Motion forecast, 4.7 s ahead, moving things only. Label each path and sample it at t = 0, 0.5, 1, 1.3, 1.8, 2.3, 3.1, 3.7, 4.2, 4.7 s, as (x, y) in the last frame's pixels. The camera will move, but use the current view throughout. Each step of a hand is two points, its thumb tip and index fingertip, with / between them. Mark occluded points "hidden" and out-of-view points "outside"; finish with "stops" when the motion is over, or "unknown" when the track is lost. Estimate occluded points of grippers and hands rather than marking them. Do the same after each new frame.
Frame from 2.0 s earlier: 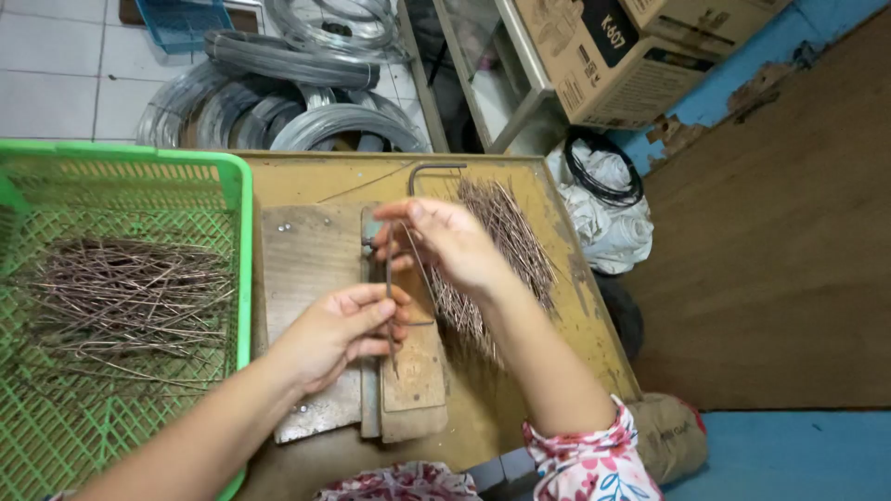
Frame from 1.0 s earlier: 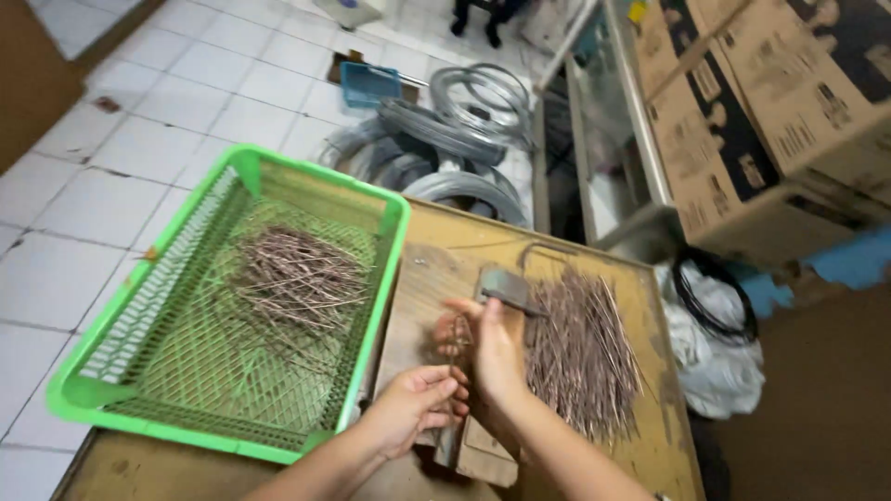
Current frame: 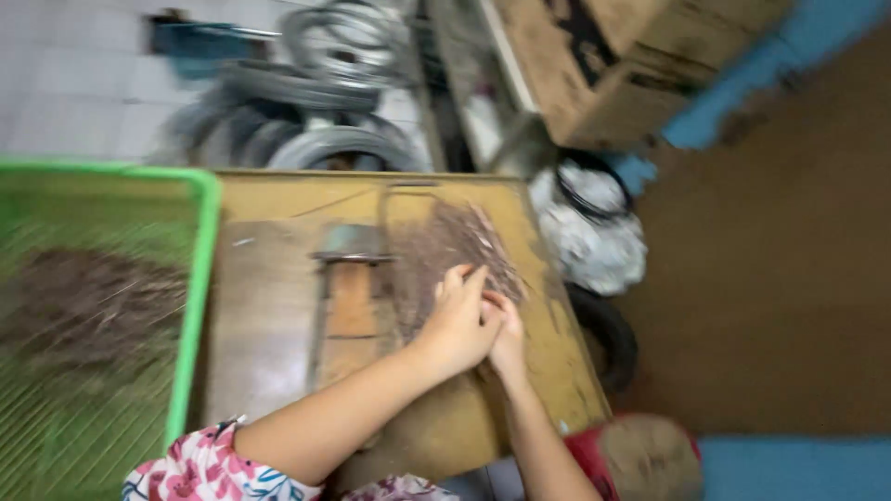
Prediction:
thin copper wire bunch: hidden hidden hidden hidden hidden (504, 296) (499, 294) (494, 288) (488, 287) (491, 277)
left hand: (496, 316)/(485, 271) (471, 312)/(452, 278) (485, 323)/(470, 322) (504, 314)/(484, 315) (515, 287)/(517, 282) (522, 276)/(525, 265) (520, 274)/(525, 264) (507, 256)/(516, 249) (506, 259)/(511, 249) (490, 247)/(498, 241)
right hand: (482, 303)/(484, 291) (465, 300)/(473, 296) (478, 318)/(480, 312) (491, 330)/(491, 316) (498, 315)/(503, 300) (496, 318)/(503, 301) (487, 316)/(495, 298) (474, 341)/(481, 323) (462, 351)/(475, 327) (485, 331)/(483, 329)

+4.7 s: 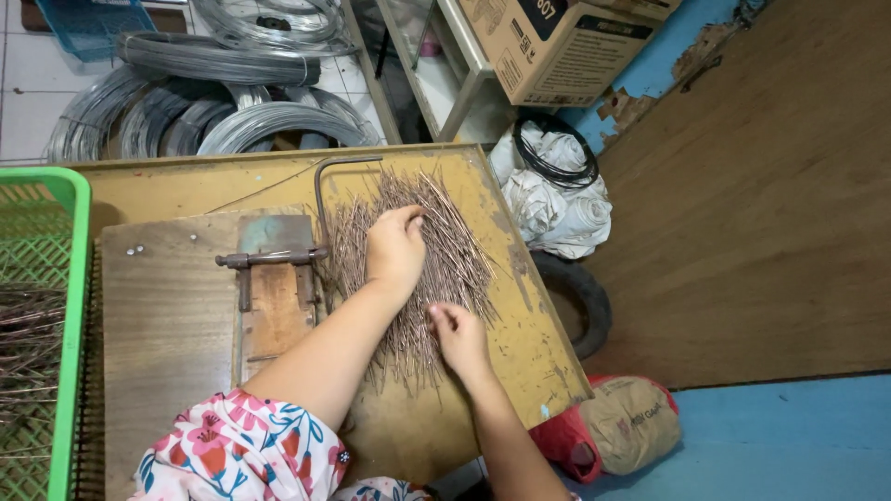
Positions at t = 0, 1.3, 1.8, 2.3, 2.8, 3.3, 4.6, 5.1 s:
thin copper wire bunch: (426, 255) (465, 234) (454, 229) (495, 204) (502, 181) (494, 179) (530, 149) (383, 107)
left hand: (417, 223)/(426, 215) (452, 237)/(456, 227) (449, 231)/(452, 220) (463, 258)/(467, 242) (461, 254)/(463, 235) (460, 252)/(460, 234) (463, 264)/(468, 243) (302, 242)/(295, 205)
right hand: (431, 312)/(429, 310) (471, 241)/(476, 226) (444, 248)/(450, 233) (484, 217)/(492, 205) (474, 217)/(485, 193) (467, 225)/(479, 200) (497, 195)/(506, 173) (361, 145)/(371, 117)

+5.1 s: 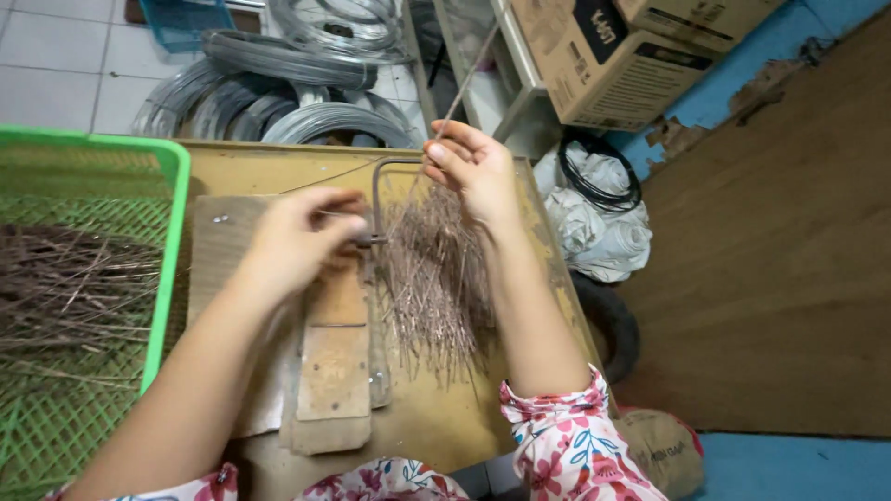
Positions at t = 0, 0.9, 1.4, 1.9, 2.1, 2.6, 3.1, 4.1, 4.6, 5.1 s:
L-shaped metal bender lever: (376, 184) (376, 184) (376, 184) (376, 184) (376, 184) (376, 184) (376, 184) (389, 130) (395, 102) (419, 140)
thin copper wire bunch: (451, 114) (347, 170) (343, 204) (350, 216) (350, 215) (336, 214) (350, 220) (341, 222) stops
left hand: (366, 227)/(364, 194) (306, 188)/(304, 172) (358, 186)/(353, 158) (363, 202)/(360, 182) (365, 203)/(361, 186) (352, 206)/(355, 192) (364, 211)/(360, 193) (355, 189)/(370, 194) (326, 306)/(353, 242) (330, 307)/(356, 236)
right hand: (428, 147)/(438, 123) (350, 189)/(348, 170) (340, 226)/(342, 211) (374, 228)/(378, 204) (371, 328)/(348, 308) (333, 347)/(334, 317) (394, 225)/(389, 248) (373, 203)/(396, 227) (377, 178)/(386, 195) (382, 188)/(392, 188)

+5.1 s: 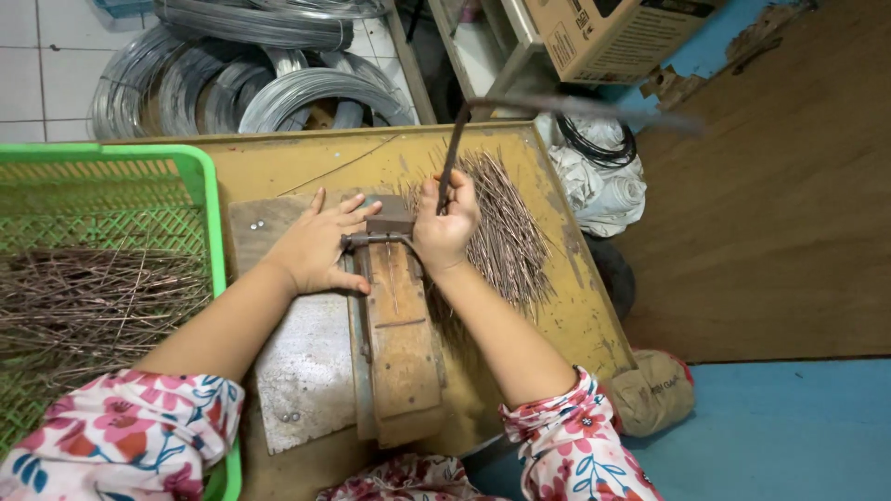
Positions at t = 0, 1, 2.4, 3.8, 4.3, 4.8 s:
L-shaped metal bender lever: (459, 125) (486, 369) (427, 94) hidden (398, 167) (398, 167)
thin copper wire bunch: (388, 271) (388, 271) (402, 308) (396, 223) (326, 278) hidden
left hand: (374, 300)/(386, 224) (372, 294)/(383, 215) (401, 327)/(409, 324) (369, 271)/(375, 259) (368, 305)/(369, 286) (127, 362)/(49, 364)
right hand: (423, 178)/(430, 176) (436, 252)/(438, 255) (424, 186)/(419, 170) (395, 160)/(395, 134) (349, 279)/(362, 214) (69, 323)/outside

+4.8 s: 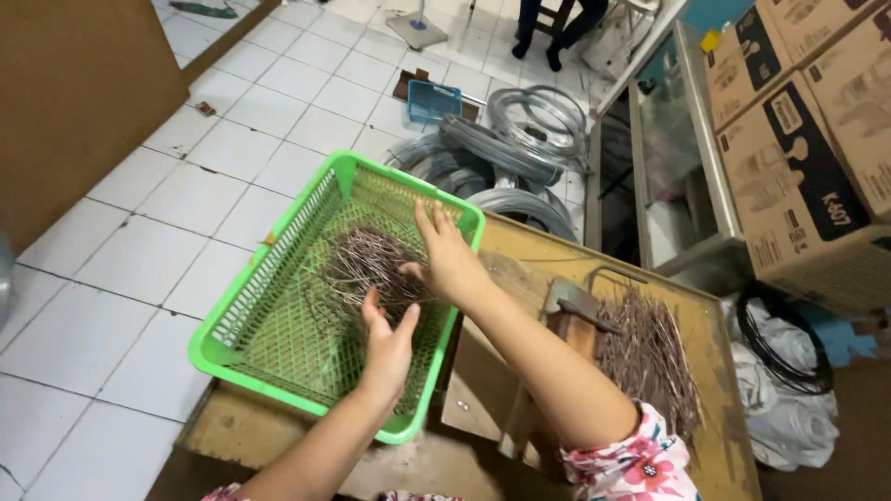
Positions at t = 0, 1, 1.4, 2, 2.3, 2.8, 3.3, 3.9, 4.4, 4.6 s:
thin copper wire bunch: hidden hidden hidden hidden hidden hidden (732, 388) (697, 384) (723, 383) (720, 373)
left hand: (415, 307)/(369, 288) (710, 415)/(691, 376) (675, 402)/(660, 377) (676, 387)/(658, 350) (671, 391)/(649, 354) (705, 394)/(702, 391) (713, 362)/(724, 359) (707, 340)/(715, 335) (713, 352)/(721, 345) (722, 362)/(732, 356)
right hand: (400, 270)/(414, 199) (668, 391)/(740, 395) (695, 408)/(730, 408) (656, 393)/(653, 395) (658, 399)/(659, 397) (681, 400)/(687, 396) (725, 394)/(729, 391) (692, 376)/(695, 373) (736, 384)/(739, 378) (725, 377)/(727, 371)

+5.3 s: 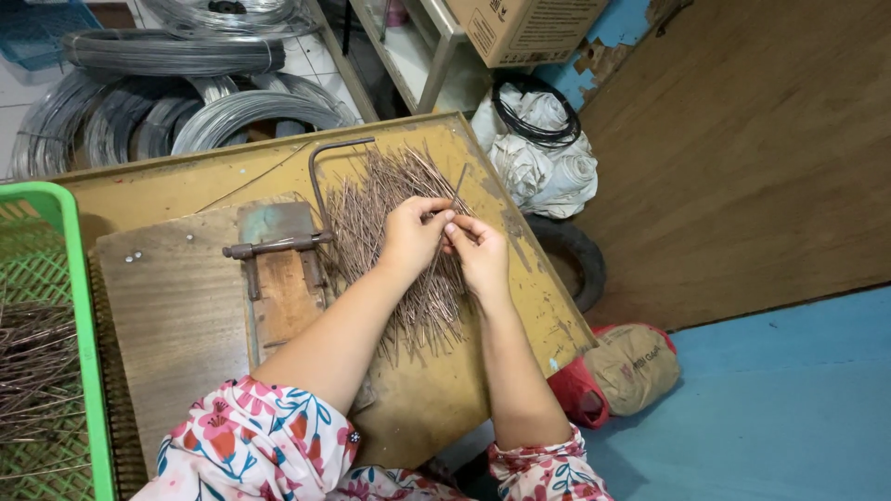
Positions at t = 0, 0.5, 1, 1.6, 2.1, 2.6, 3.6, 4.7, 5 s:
thin copper wire bunch: (452, 212) (426, 214) (455, 205) (462, 178) (417, 203) (358, 256) (317, 208) (295, 150) (278, 196)
left hand: (454, 216)/(456, 203) (428, 193)/(428, 178) (453, 203)/(453, 190) (450, 179)/(441, 157) (406, 202)/(418, 189) (329, 233)/(330, 237) (301, 280)/(302, 265) (257, 195)/(246, 178) (275, 168)/(266, 158)
right hand: (449, 224)/(451, 216) (414, 306)/(416, 288) (439, 264)/(439, 250) (440, 243)/(439, 227) (433, 237)/(448, 212) (371, 262)/(355, 256) (290, 256)/(294, 246) (289, 181)/(291, 173) (276, 222)/(277, 212)

